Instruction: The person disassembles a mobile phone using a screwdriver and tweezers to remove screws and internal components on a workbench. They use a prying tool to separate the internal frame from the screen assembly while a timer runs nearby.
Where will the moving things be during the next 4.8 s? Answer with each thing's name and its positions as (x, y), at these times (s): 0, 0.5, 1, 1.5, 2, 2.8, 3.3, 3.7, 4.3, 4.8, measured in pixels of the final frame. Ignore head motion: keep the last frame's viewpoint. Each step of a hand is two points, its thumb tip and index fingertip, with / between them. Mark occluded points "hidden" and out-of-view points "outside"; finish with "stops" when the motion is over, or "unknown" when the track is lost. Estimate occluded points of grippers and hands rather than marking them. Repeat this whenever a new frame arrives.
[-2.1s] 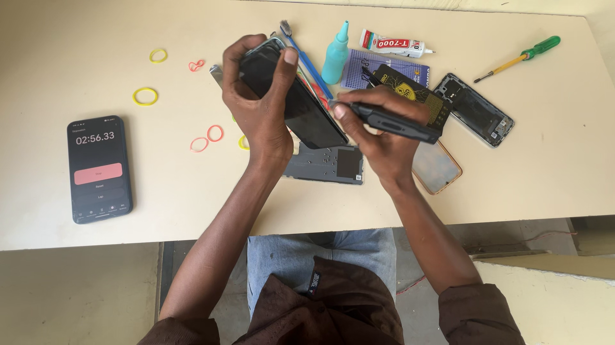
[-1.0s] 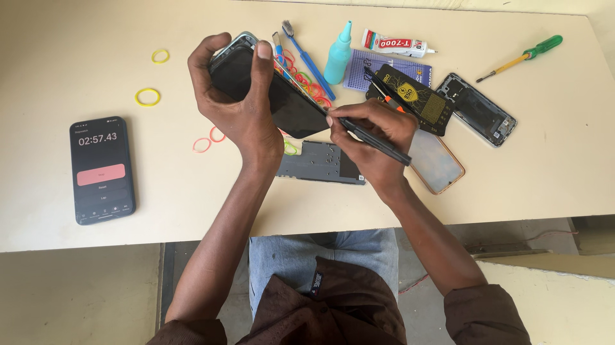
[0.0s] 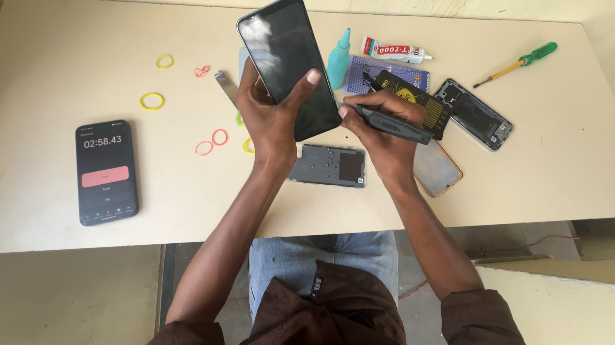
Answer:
opened smartphone with light-blue frame: (290, 69) (278, 69) (288, 62) (288, 57) (292, 54) (313, 81) (312, 86) (305, 81) (294, 67) (281, 58)
black-handled prying blade: (389, 124) (375, 134) (398, 118) (392, 119) (364, 137) (382, 113) (380, 118) (378, 111) (391, 116) (400, 106)
SIM tray with red and black card: hidden hidden hidden hidden hidden hidden hidden (333, 128) (334, 161) (334, 161)
left hand: (317, 76)/(289, 52) (303, 72)/(277, 55) (311, 72)/(269, 36) (313, 74)/(256, 35) (329, 82)/(267, 43) (327, 107)/(293, 43) (329, 105)/(291, 47) (320, 103)/(288, 49) (313, 78)/(289, 50) (314, 70)/(274, 39)
right hand: (343, 109)/(347, 101) (340, 106)/(346, 96) (353, 104)/(354, 95) (346, 107)/(348, 97) (336, 109)/(346, 99) (341, 130)/(342, 123) (337, 134)/(337, 121) (346, 129)/(339, 120) (402, 88)/(365, 106) (351, 109)/(357, 92)

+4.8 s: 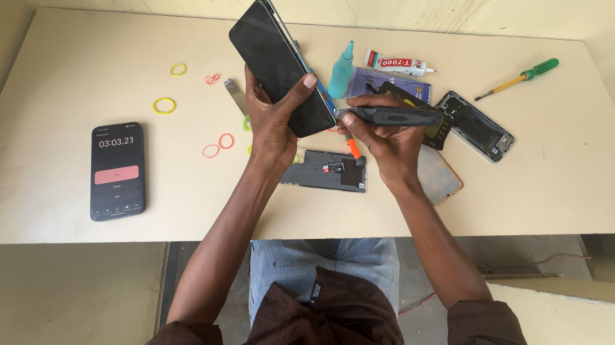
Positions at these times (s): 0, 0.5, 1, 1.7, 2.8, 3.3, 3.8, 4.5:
opened smartphone with light-blue frame: (283, 70) (280, 72) (271, 74) (281, 75) (279, 77) (284, 72) (286, 70) (293, 75)
black-handled prying blade: (394, 116) (393, 123) (362, 156) (362, 160) (386, 139) (400, 142) (401, 145) (383, 169)
left hand: (314, 81)/(278, 52) (316, 83)/(268, 49) (315, 87)/(258, 58) (326, 89)/(270, 54) (312, 91)/(263, 60) (322, 76)/(272, 45) (329, 83)/(268, 44) (340, 93)/(283, 54)
right hand: (348, 118)/(354, 102) (347, 119)/(354, 105) (338, 130)/(338, 116) (341, 134)/(342, 117) (341, 128)/(348, 125) (356, 120)/(367, 117) (355, 125)/(362, 120) (353, 130)/(357, 126)

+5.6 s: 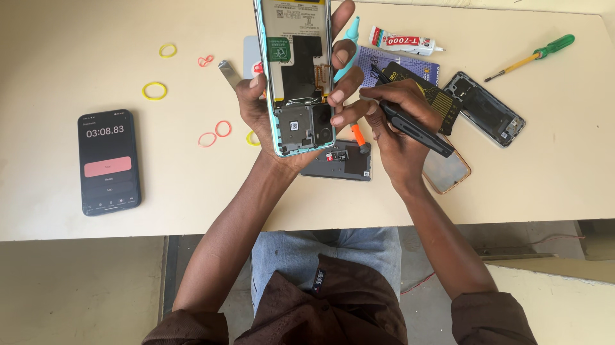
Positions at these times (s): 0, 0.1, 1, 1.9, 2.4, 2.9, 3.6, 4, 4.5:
opened smartphone with light-blue frame: (298, 69) (298, 68) (365, 89) (346, 110) (347, 108) (352, 118) stops
black-handled prying blade: (413, 127) (412, 128) (466, 70) (419, 86) (422, 81) (424, 76) (432, 76) stops
left hand: (253, 78)/(345, 18) (253, 79)/(347, 19) (229, 48)/(348, 25) (363, 86)/(359, 54) (361, 82)/(355, 65) (375, 94)/(366, 64) (374, 97)/(371, 63) (374, 98)/(372, 58) (375, 103)/(375, 63)
right hand: (364, 102)/(368, 91) (362, 103)/(366, 93) (431, 61)/(406, 48) (379, 82)/(372, 79) (402, 72)/(379, 76) (387, 83)/(381, 84) (391, 81)/(385, 88) (400, 76)/(394, 83) (403, 81)/(397, 85)

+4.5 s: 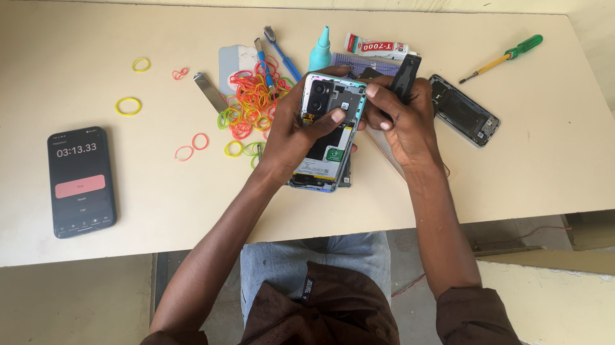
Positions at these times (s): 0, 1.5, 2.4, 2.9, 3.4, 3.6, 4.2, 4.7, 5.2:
opened smartphone with light-blue frame: (327, 131) (325, 131) (320, 125) (314, 129) (311, 113) (312, 115) (316, 121) (323, 129) (312, 117)
black-handled prying blade: (403, 81) (404, 85) (392, 78) (401, 74) (390, 99) (392, 105) (353, 147) (385, 135) (405, 125)
left hand: (346, 113)/(343, 73) (350, 114)/(346, 74) (323, 88)/(332, 56) (288, 67)/(298, 68) (290, 75)/(279, 78) (300, 81)/(282, 83) (313, 91)/(303, 87) (322, 94)/(314, 93) (266, 67)/(279, 66)
right hand: (372, 89)/(368, 93) (361, 89)/(358, 87) (370, 80)/(352, 76) (416, 66)/(368, 50) (345, 102)/(361, 89) (339, 102)/(352, 89) (331, 106)/(339, 104) (342, 95)/(357, 94) (376, 89)/(375, 92)

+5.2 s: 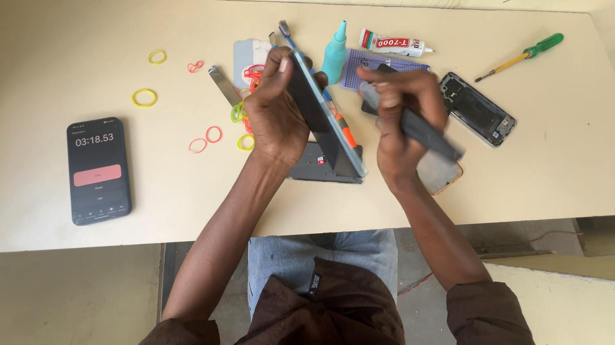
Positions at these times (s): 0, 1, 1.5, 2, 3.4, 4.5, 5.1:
opened smartphone with light-blue frame: (323, 115) (324, 92) (337, 88) (317, 96) (320, 105) (315, 113) (313, 117)
black-handled prying blade: (415, 125) (361, 95) (372, 93) (357, 96) (352, 127) stops
orange and grey precision screwdriver: (340, 123) (340, 123) (340, 123) (340, 123) (378, 77) (381, 93) (375, 85)
left hand: (280, 64)/(292, 63) (266, 52)/(304, 47) (301, 68)/(312, 53) (277, 57)/(328, 60) (289, 56)/(325, 29) (303, 63)/(336, 43) (301, 65)/(336, 51)
right hand: (388, 88)/(386, 91) (333, 117)/(340, 95) (339, 111)/(346, 88) (331, 122)/(337, 101) (370, 77)/(365, 64) (367, 89)/(359, 77) (363, 86)/(356, 75)

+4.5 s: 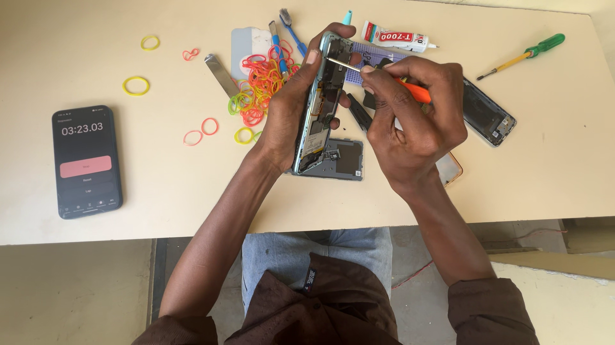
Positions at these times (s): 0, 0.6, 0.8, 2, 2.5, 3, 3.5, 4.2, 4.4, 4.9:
opened smartphone with light-blue frame: (322, 103) (320, 107) (320, 106) (316, 112) (316, 109) (318, 110) (319, 111) (325, 113) (329, 115) (324, 122)
orange and grey precision screwdriver: (392, 83) (387, 75) (381, 73) (373, 78) (374, 75) (380, 77) (373, 82) (379, 80) (383, 70) (386, 98)
left hand: (311, 50)/(346, 31) (309, 52)/(345, 39) (312, 52)/(345, 39) (310, 57)/(341, 46) (309, 55)/(343, 47) (311, 53)/(345, 45) (309, 55)/(345, 44) (308, 50)/(356, 38) (314, 60)/(359, 48) (325, 79)/(356, 49)
right hand: (377, 79)/(370, 66) (373, 76)/(367, 63) (386, 72)/(381, 53) (373, 77)/(372, 54) (377, 79)/(372, 62) (379, 79)/(373, 62) (372, 88)/(367, 65) (370, 84)/(369, 67) (388, 70)/(384, 67) (349, 84)/(353, 73)

